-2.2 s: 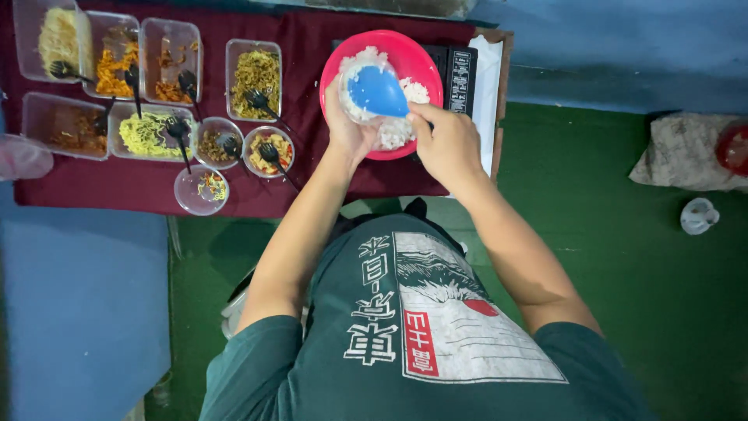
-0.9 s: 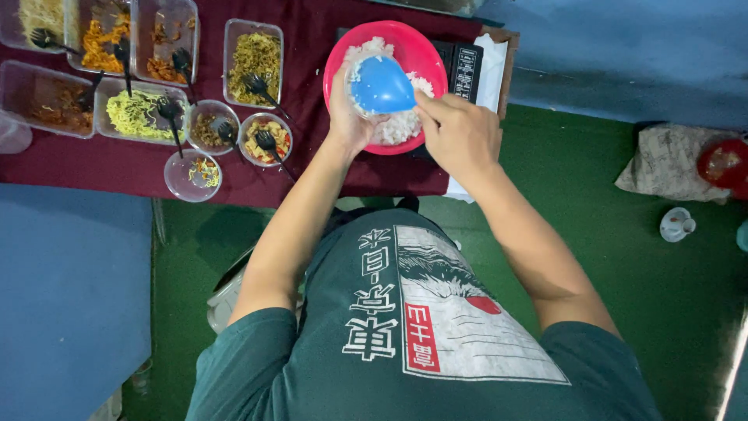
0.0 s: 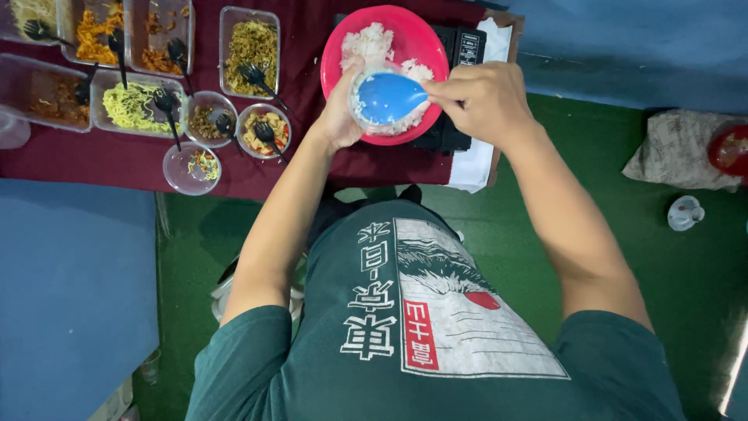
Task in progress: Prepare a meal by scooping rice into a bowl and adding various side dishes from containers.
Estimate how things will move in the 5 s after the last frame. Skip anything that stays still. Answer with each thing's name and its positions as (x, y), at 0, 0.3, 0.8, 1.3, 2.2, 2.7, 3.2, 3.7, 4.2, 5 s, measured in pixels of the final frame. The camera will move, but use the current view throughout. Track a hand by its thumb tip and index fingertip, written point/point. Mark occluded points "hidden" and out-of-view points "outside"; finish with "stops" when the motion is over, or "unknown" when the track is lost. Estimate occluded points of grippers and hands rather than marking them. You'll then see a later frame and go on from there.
blue plastic rice paddle: (396, 96) (400, 89) (388, 92) (398, 88) (384, 97) (378, 108) (382, 103) (379, 97) stops
small clear round bowl of rice: (380, 101) (377, 102) (373, 94) (375, 95) (368, 95) (362, 96) (361, 92) (358, 91) stops
left hand: (359, 62)/(397, 72) (357, 65)/(396, 82) (346, 62)/(387, 75) (352, 67)/(382, 66) (348, 75)/(372, 68) (339, 71)/(364, 68) (334, 75)/(359, 71) (330, 73)/(357, 68) (328, 76)/(358, 68) (324, 69)/(357, 61)
right hand: (429, 88)/(424, 90) (433, 86)/(426, 87) (422, 103)/(417, 95) (427, 101)/(425, 95) (414, 114)/(406, 106) (408, 121)/(399, 119) (410, 118)/(401, 117) (408, 115)/(399, 113) (406, 117)/(395, 110) (406, 115)/(398, 105)

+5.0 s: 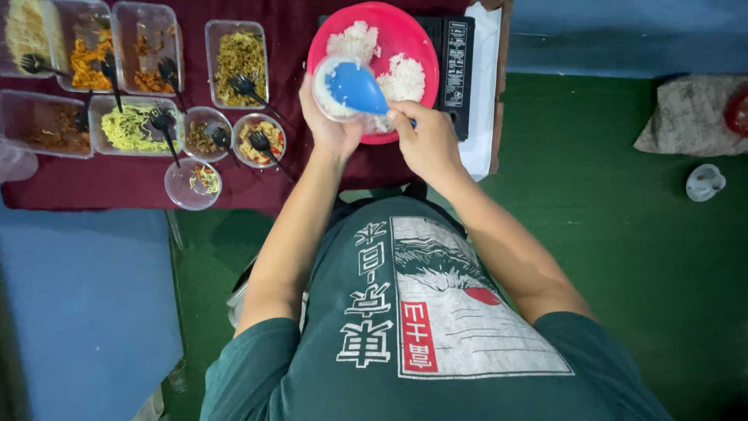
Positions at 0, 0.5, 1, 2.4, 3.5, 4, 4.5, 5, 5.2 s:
blue plastic rice paddle: (362, 92) (364, 89) (369, 97) (395, 62) (374, 69) (390, 85) (387, 90) (401, 83) (392, 103)
small clear round bowl of rice: (342, 89) (345, 89) (347, 91) (307, 102) (344, 85) (359, 96) (363, 97) stops
left hand: (309, 74)/(342, 62) (311, 78)/(344, 64) (317, 75)/(350, 69) (278, 93)/(295, 76) (312, 68)/(339, 53) (326, 70)/(356, 61) (334, 67)/(365, 63) (341, 76)/(376, 65) (338, 73)/(372, 69)
right hand: (395, 112)/(386, 103) (397, 111)/(387, 103) (401, 113)/(394, 107) (424, 94)/(411, 65) (423, 100)/(396, 86) (422, 100)/(411, 91) (420, 101)/(414, 92) (430, 91)/(428, 81) (423, 100)/(418, 90)

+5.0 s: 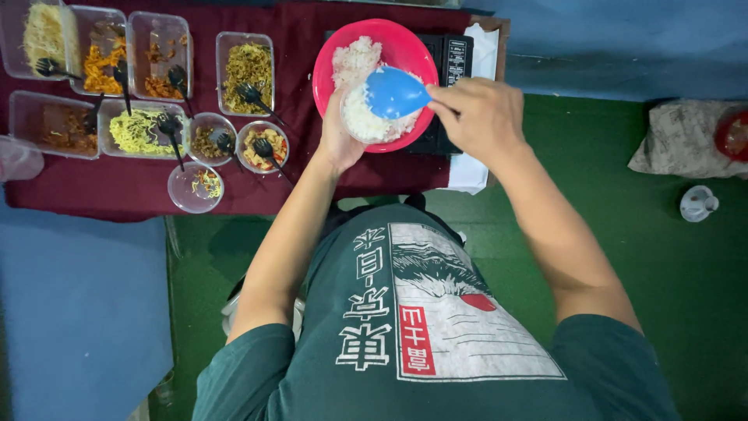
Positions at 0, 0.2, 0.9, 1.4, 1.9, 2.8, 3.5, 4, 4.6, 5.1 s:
blue plastic rice paddle: (402, 94) (393, 112) (380, 103) (392, 117) (396, 99) (370, 107) (370, 107) (374, 101) (372, 105) (372, 114)
small clear round bowl of rice: (370, 112) (367, 108) (358, 104) (361, 110) (357, 112) (353, 103) stops
left hand: (344, 86)/(378, 77) (341, 84)/(374, 80) (335, 86)/(362, 80) (341, 91)/(364, 82) (335, 94)/(362, 76) (313, 84)/(351, 76) (314, 87)/(356, 79) (333, 91)/(354, 83) (323, 88)/(346, 81) (325, 87)/(351, 83)
right hand: (429, 102)/(427, 93) (423, 110)/(418, 100) (409, 120)/(405, 108) (417, 129)/(418, 119) (426, 113)/(424, 105) (396, 127)/(390, 125) (397, 130)/(392, 128) (400, 121)/(395, 120) (396, 120)/(391, 121) (401, 126)/(393, 127)

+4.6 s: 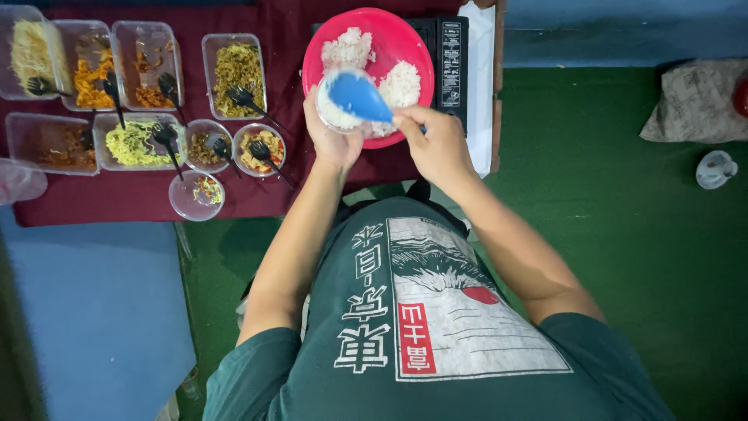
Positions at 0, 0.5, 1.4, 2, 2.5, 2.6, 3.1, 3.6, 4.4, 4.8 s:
blue plastic rice paddle: (365, 101) (366, 110) (377, 87) (377, 99) (382, 107) (389, 96) (375, 102) (363, 121) (361, 108) (362, 111)
small clear round bowl of rice: (346, 99) (347, 97) (352, 107) (359, 109) (362, 107) (358, 108) (359, 107) (344, 105) stops
left hand: (315, 84)/(338, 74) (317, 84)/(342, 77) (324, 87)/(354, 76) (329, 86)/(356, 78) (336, 85)/(361, 76) (336, 87)/(359, 71) (336, 87)/(351, 75) (310, 85)/(338, 70) (305, 89)/(335, 79) (309, 92)/(332, 77)
right hand: (391, 115)/(386, 116) (397, 121)/(389, 121) (407, 88)/(400, 87) (408, 103)/(403, 94) (412, 113)/(408, 102) (419, 104)/(415, 95) (403, 107)/(398, 106) (394, 129)/(389, 133) (390, 120)/(384, 119) (392, 124)/(388, 128)

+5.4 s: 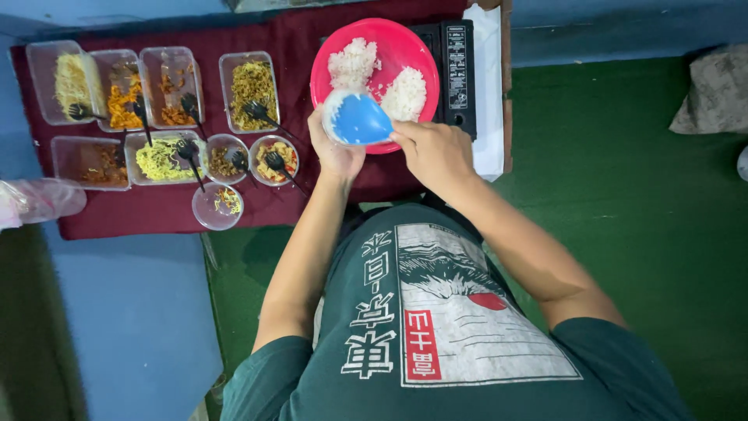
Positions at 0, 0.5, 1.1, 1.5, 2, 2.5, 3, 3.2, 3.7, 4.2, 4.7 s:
blue plastic rice paddle: (367, 122) (373, 122) (385, 115) (380, 127) (381, 128) (382, 119) (387, 113) (393, 115) (391, 118) (395, 112) (398, 101)
small clear round bowl of rice: (351, 117) (357, 120) (361, 117) (364, 124) (363, 129) (361, 127) (354, 122) (363, 130) (361, 130) (365, 126) (368, 118)
left hand: (321, 105)/(344, 95) (327, 104)/(353, 97) (333, 102)/(371, 93) (335, 98)/(367, 98) (338, 103)/(374, 108) (335, 102)/(362, 112) (347, 110)/(355, 91) (355, 118)/(362, 101) (354, 118)/(362, 101) (357, 106)/(370, 95) (363, 104)/(369, 85)
right hand: (395, 134)/(388, 129) (404, 128)/(396, 125) (420, 123)/(413, 111) (415, 127)/(407, 120) (414, 127)/(405, 118) (413, 122)/(404, 114) (422, 117)/(415, 108) (425, 115)/(417, 108) (422, 117)/(414, 108) (425, 113)/(416, 106) (433, 102)/(424, 93)

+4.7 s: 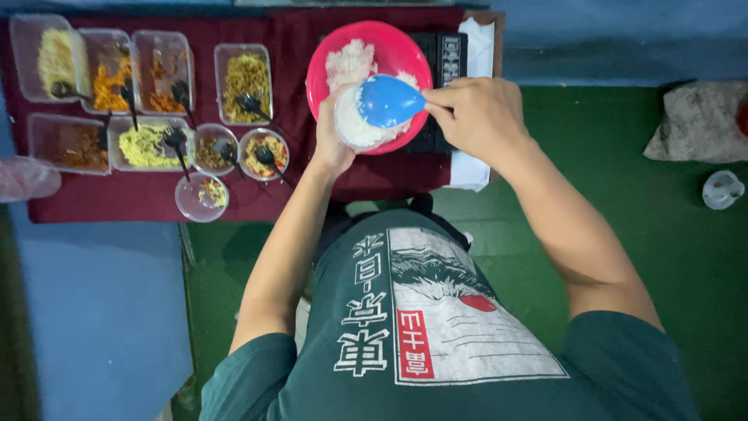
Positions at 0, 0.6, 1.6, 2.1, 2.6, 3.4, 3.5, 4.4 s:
blue plastic rice paddle: (396, 102) (405, 55) (391, 87) (376, 91) (366, 110) (410, 97) (419, 102) (420, 131)
small clear round bowl of rice: (365, 117) (375, 72) (370, 73) (356, 92) (357, 104) (355, 111) (362, 114) (390, 120)
left hand: (362, 102)/(368, 85) (353, 42)/(373, 52) (341, 75)/(350, 41) (324, 77)/(339, 57) (327, 79)/(348, 71) (320, 92)/(360, 86) (325, 94)/(361, 88) (366, 106)/(384, 98)
right hand: (430, 105)/(421, 96) (440, 71)/(428, 61) (425, 97)/(417, 95) (408, 110)/(403, 103) (396, 126)/(386, 123) (445, 120)/(435, 115) (451, 127)/(441, 120) (455, 146)/(438, 139)

